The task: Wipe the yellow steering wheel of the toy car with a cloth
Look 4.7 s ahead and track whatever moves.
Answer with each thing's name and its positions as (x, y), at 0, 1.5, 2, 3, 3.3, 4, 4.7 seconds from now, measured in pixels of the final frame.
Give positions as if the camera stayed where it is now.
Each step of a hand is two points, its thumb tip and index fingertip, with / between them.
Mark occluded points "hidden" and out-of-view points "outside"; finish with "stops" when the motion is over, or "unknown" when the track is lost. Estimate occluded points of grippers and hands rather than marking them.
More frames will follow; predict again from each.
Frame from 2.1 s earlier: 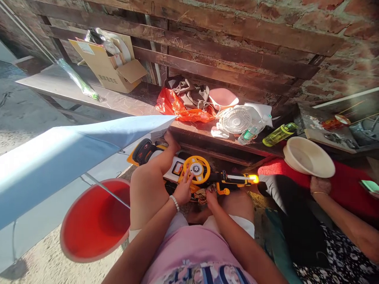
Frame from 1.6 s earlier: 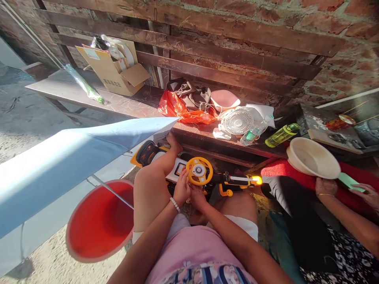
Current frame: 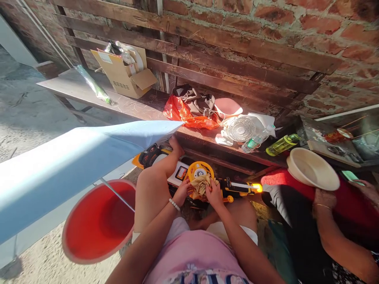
yellowish patterned cloth: (200, 187) hidden (196, 185) (200, 188) (212, 171) (202, 165) (201, 166)

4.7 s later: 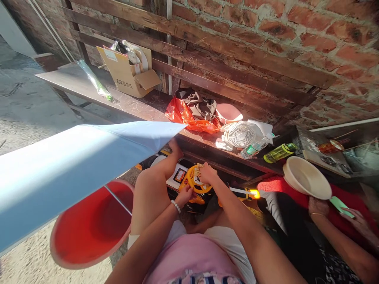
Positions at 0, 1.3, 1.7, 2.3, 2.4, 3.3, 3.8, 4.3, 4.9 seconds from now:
yellowish patterned cloth: (201, 170) (198, 166) (203, 167) (211, 189) (209, 183) (206, 170) (209, 202) (205, 175) (203, 195)
right hand: (201, 178)/(200, 173) (201, 166)/(199, 165) (204, 169)/(205, 167) (213, 184)/(213, 179) (210, 177)/(209, 170) (208, 172)/(207, 169) (211, 200)/(209, 195) (206, 172)/(207, 166) (205, 198)/(203, 189)

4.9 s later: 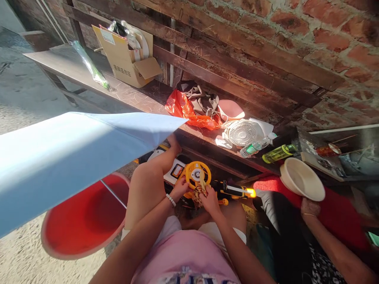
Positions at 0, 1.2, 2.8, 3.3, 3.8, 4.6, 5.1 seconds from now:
yellowish patterned cloth: (200, 192) (202, 198) (202, 190) (190, 199) (192, 204) (195, 203) (197, 203)
right hand: (201, 195)/(201, 186) (202, 198)/(199, 196) (201, 196)/(200, 181) (186, 189)/(184, 188) (192, 203)/(191, 184) unknown

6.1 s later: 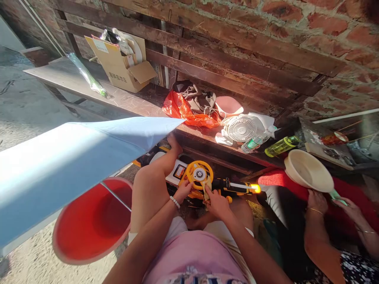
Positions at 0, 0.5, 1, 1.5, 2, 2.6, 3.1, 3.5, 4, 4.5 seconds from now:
yellowish patterned cloth: (207, 192) (207, 189) (202, 200) (207, 186) (199, 166) (205, 179) (201, 203) (195, 197) (189, 179) (203, 194)
left hand: (197, 182)/(196, 183) (197, 182)/(195, 184) (196, 198)/(193, 194) (194, 182)/(193, 176) (198, 184)/(194, 181) (196, 184)/(194, 177) (194, 182)/(192, 181) (190, 179)/(190, 182) (184, 174)/(189, 177) (191, 181)/(187, 174)
right hand: (208, 202)/(204, 185) (206, 198)/(207, 180) (203, 208)/(201, 196) (209, 180)/(210, 171) (189, 175)/(184, 173) (205, 176)/(209, 172) (202, 195)/(203, 184) (197, 201)/(200, 187) (187, 188)/(187, 174) (204, 199)/(204, 183)

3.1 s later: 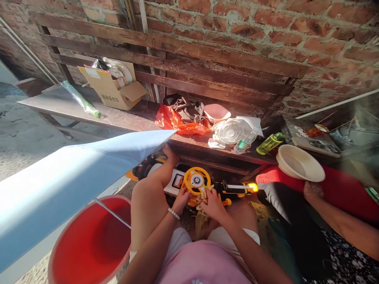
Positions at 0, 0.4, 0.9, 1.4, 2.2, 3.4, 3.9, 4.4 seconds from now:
yellowish patterned cloth: (202, 210) (196, 205) (188, 188) (203, 200) (234, 206) (227, 195) (230, 193) (232, 194)
left hand: (193, 190)/(191, 189) (189, 188)/(189, 191) (182, 183)/(188, 186) (190, 189)/(186, 182) (189, 192)/(190, 180) stops
right hand: (202, 202)/(203, 191) (198, 209)/(199, 194) (186, 197)/(185, 182) (204, 206)/(203, 189) (239, 206)/(235, 198) (228, 197)/(225, 184) (233, 200)/(231, 184) unknown

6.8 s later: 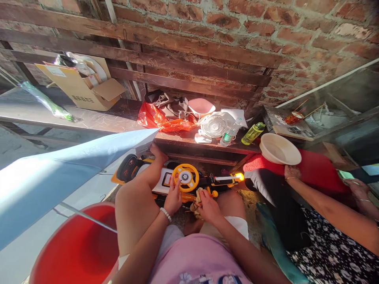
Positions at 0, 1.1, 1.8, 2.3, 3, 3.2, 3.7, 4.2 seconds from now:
yellowish patterned cloth: (198, 204) (197, 197) (191, 215) (193, 210) (197, 202) (195, 181) (194, 173) (177, 175)
right hand: (202, 206)/(199, 192) (197, 196)/(197, 182) (195, 209)/(196, 200) unknown

